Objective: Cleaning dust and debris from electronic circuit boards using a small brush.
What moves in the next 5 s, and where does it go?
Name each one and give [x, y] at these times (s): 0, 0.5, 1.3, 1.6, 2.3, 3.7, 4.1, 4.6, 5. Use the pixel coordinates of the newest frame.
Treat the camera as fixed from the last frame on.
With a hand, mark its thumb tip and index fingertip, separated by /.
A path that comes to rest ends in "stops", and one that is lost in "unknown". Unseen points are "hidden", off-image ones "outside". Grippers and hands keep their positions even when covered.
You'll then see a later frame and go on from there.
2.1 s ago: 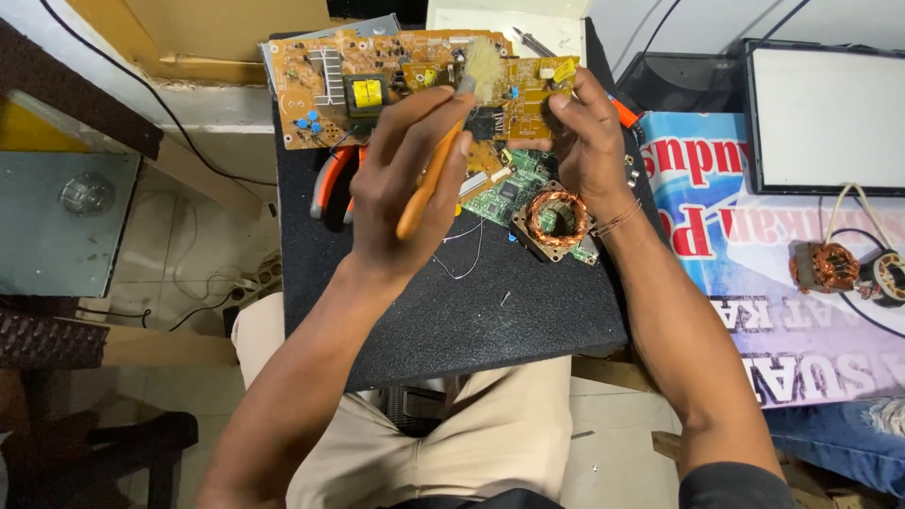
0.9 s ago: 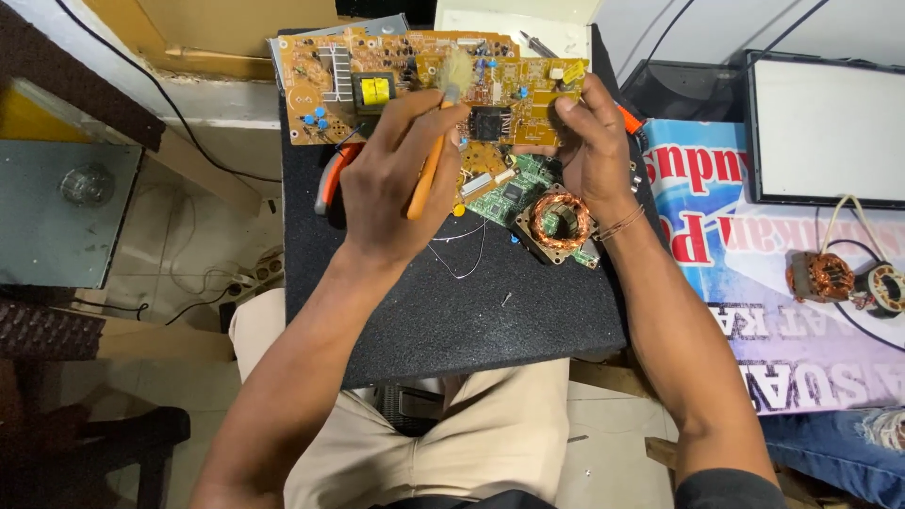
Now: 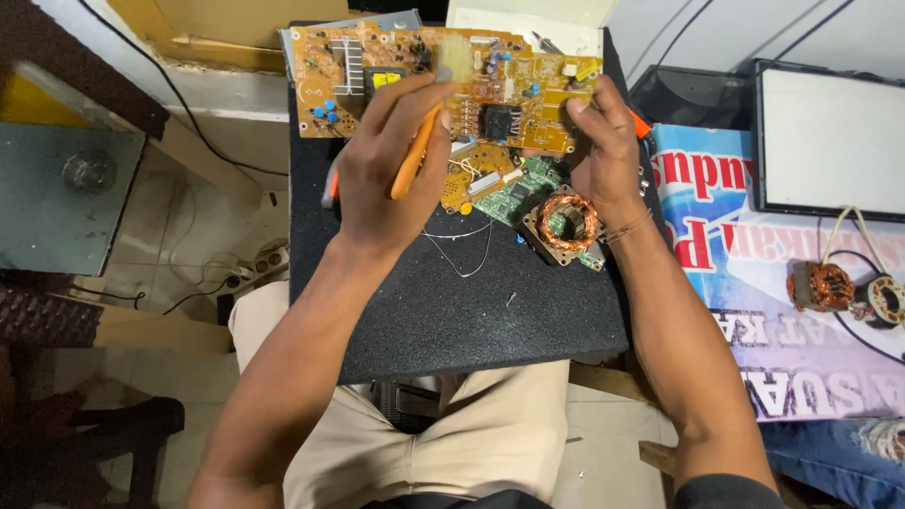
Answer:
orange-handled brush: [430, 117] [436, 142] [439, 139] [436, 138] [430, 130] [494, 159] [500, 158] [501, 153] [497, 150]
left hand: [435, 115]/[448, 88] [447, 139]/[456, 127] [447, 134]/[458, 120] [444, 134]/[454, 120] [439, 129]/[447, 108] [501, 159]/[511, 131] [506, 158]/[521, 127] stops
right hand: [572, 105]/[571, 96] [569, 101]/[564, 85] [570, 103]/[573, 99] [569, 101]/[572, 94] [569, 100]/[565, 84] [586, 91]/[575, 115] [584, 92]/[569, 108] stops

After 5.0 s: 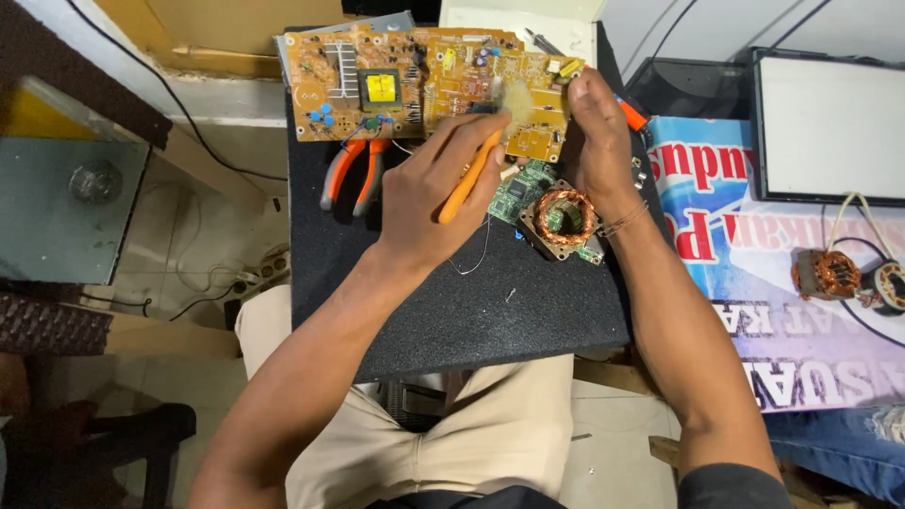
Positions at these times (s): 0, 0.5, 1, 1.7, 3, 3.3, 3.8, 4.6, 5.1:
orange-handled brush: [488, 147] [487, 160] [505, 175] [469, 171] [449, 159] [450, 150] [437, 143] [414, 115] [388, 130]
small yellow circuit board with green underside: [499, 102] [499, 100] [503, 103] [501, 103] [503, 104] [504, 105] [501, 106] [509, 90] [524, 85]
left hand: [496, 150]/[504, 120] [496, 161]/[505, 137] [510, 177]/[524, 153] [473, 160]/[487, 153] [447, 145]/[465, 133] [450, 134]/[463, 122] [439, 133]/[453, 118] [421, 105]/[432, 80] [426, 116]/[434, 89]
right hand: [576, 84]/[559, 99] [575, 80]/[570, 108] [561, 91]/[561, 101] [542, 109]/[555, 89] [530, 121]/[546, 81] [528, 121]/[545, 89] [529, 121]/[546, 88] [541, 120]/[559, 65] [555, 117]/[575, 59]

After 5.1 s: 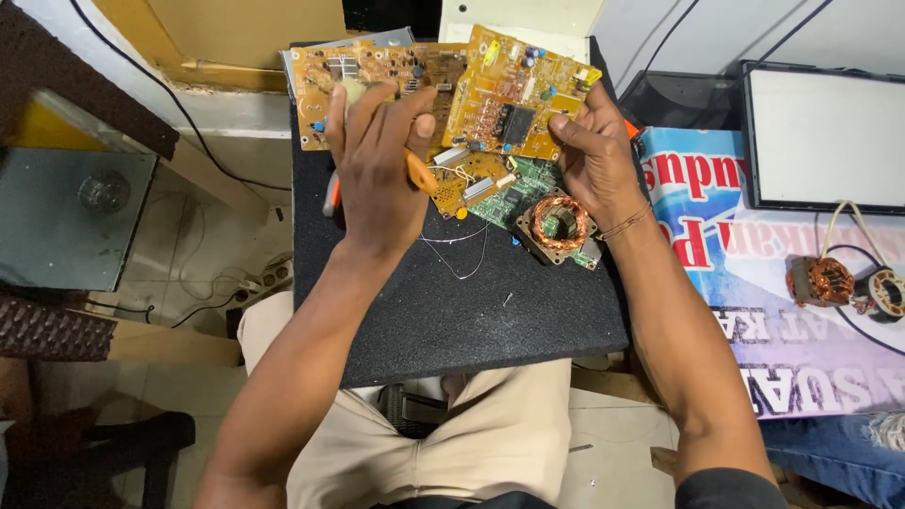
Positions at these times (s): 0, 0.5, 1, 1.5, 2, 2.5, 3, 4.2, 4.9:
orange-handled brush: [387, 139] [397, 159] [407, 165] [406, 165] [413, 168] [414, 169] [407, 165] [430, 185] [432, 188]
small yellow circuit board with green underside: [519, 96] [517, 116] [505, 133] [503, 134] [508, 135] [506, 136] stops
left hand: [423, 125]/[431, 100] [477, 140]/[443, 109] [486, 160]/[438, 145] [482, 159]/[434, 149] [486, 162]/[437, 158] [488, 165]/[438, 160] [487, 162]/[431, 156] [495, 177]/[486, 139] [493, 173]/[485, 138]
right hand: [549, 126]/[567, 71] [547, 130]/[566, 93] [529, 143]/[547, 69] [521, 149]/[570, 66] [518, 155]/[567, 78] [519, 160]/[586, 88] [515, 160]/[582, 84] [536, 144]/[535, 135] [534, 144]/[530, 123]

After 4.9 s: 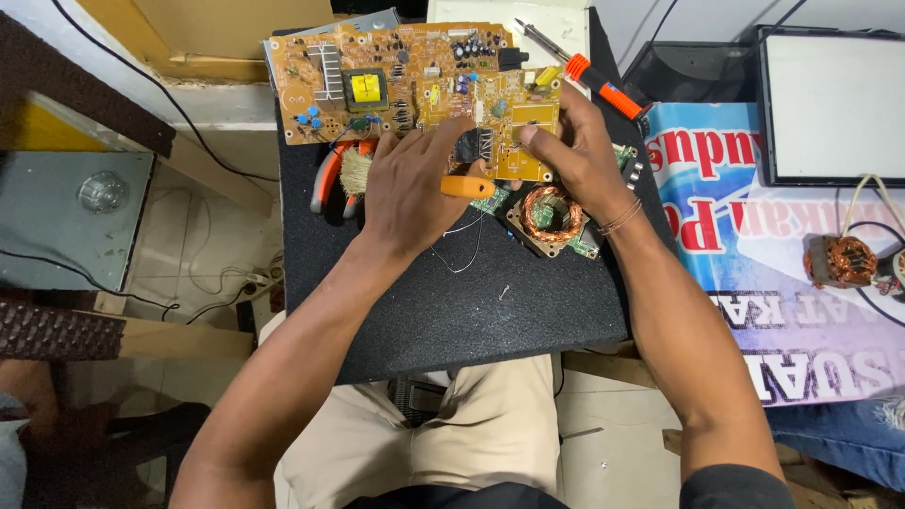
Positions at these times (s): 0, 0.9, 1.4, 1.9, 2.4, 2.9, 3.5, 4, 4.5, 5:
orange-handled brush: [419, 181] [407, 176] [401, 165] [394, 144] [408, 162] [421, 178] [430, 181] [439, 180] [396, 153] [368, 138]
left hand: [482, 162]/[471, 125] [444, 151]/[459, 133] [396, 144]/[413, 120] [407, 120]/[405, 132] [434, 128]/[418, 161] [446, 148]/[424, 178] [456, 145]/[432, 181] [456, 144]/[438, 178] [394, 113]/[388, 163] [367, 87]/[360, 141]
right hand: [522, 130]/[519, 108] [516, 131]/[530, 129] [522, 127]/[557, 131] [526, 119]/[540, 126] [527, 113]/[535, 119] [511, 114]/[545, 129] [508, 115]/[541, 129] [512, 116]/[526, 126] [512, 115]/[539, 129] [512, 116]/[547, 128]

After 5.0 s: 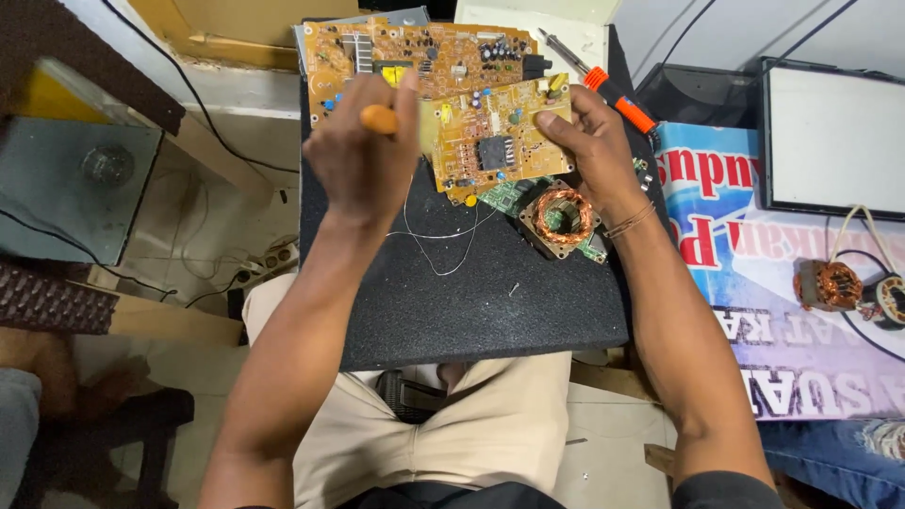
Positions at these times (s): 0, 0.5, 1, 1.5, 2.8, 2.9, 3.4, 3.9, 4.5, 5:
orange-handled brush: [402, 126] [415, 134] [390, 113] [372, 108] [467, 129] [487, 146] [473, 138] [454, 143] [480, 158] [420, 148]
small yellow circuit board with green underside: [503, 134] [516, 116] [514, 119] [522, 109] [545, 109] [551, 119] [545, 114] [549, 119] [545, 124] [554, 106]
left hand: [406, 76]/[394, 129] [430, 96]/[411, 140] [386, 77]/[396, 123] [363, 66]/[375, 100] [489, 128]/[469, 101] [500, 141]/[502, 124] [503, 141]/[499, 116] [472, 121]/[471, 123] [497, 132]/[498, 139] [443, 114]/[459, 114]
right hand: [539, 118]/[572, 132] [563, 99]/[567, 71] [560, 104]/[566, 85] [573, 94]/[579, 81] [629, 77]/[614, 112] [665, 66]/[592, 63] [597, 89]/[596, 86] [590, 90]/[579, 78] [582, 98]/[567, 73] [596, 90]/[601, 87]

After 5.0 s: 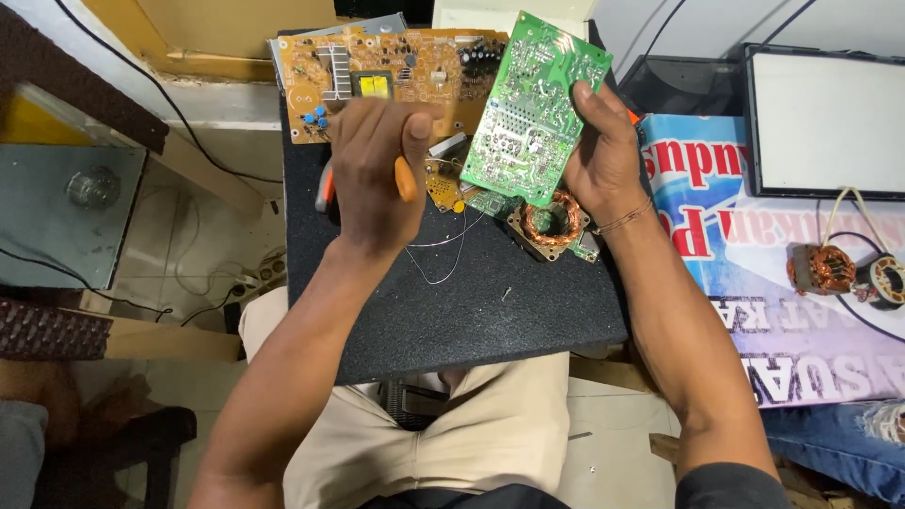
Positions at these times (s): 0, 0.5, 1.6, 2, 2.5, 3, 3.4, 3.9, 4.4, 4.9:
orange-handled brush: [397, 163] [434, 189] [445, 190] [449, 194] [437, 187] [453, 190] [443, 182] [448, 189] [434, 183] [457, 197]
small yellow circuit board with green underside: [534, 109] [532, 117] [521, 139] [513, 149] [513, 152] [509, 153] stops
left hand: [417, 128]/[436, 125] [503, 172]/[493, 154] [484, 166]/[503, 132] [491, 160]/[492, 148] [500, 165]/[491, 141] [499, 158]/[488, 163] [499, 161]/[486, 158] [487, 153]/[483, 167] [490, 159]/[482, 140] [500, 162]/[488, 165]
right hand: [575, 91]/[580, 87] [565, 99]/[564, 79] [549, 114]/[546, 59] [539, 124]/[530, 79] [540, 125]/[531, 86] [538, 124]/[528, 85] [534, 128]/[529, 92] [534, 128]/[528, 90] [538, 128]/[530, 93] [537, 129]/[526, 83]

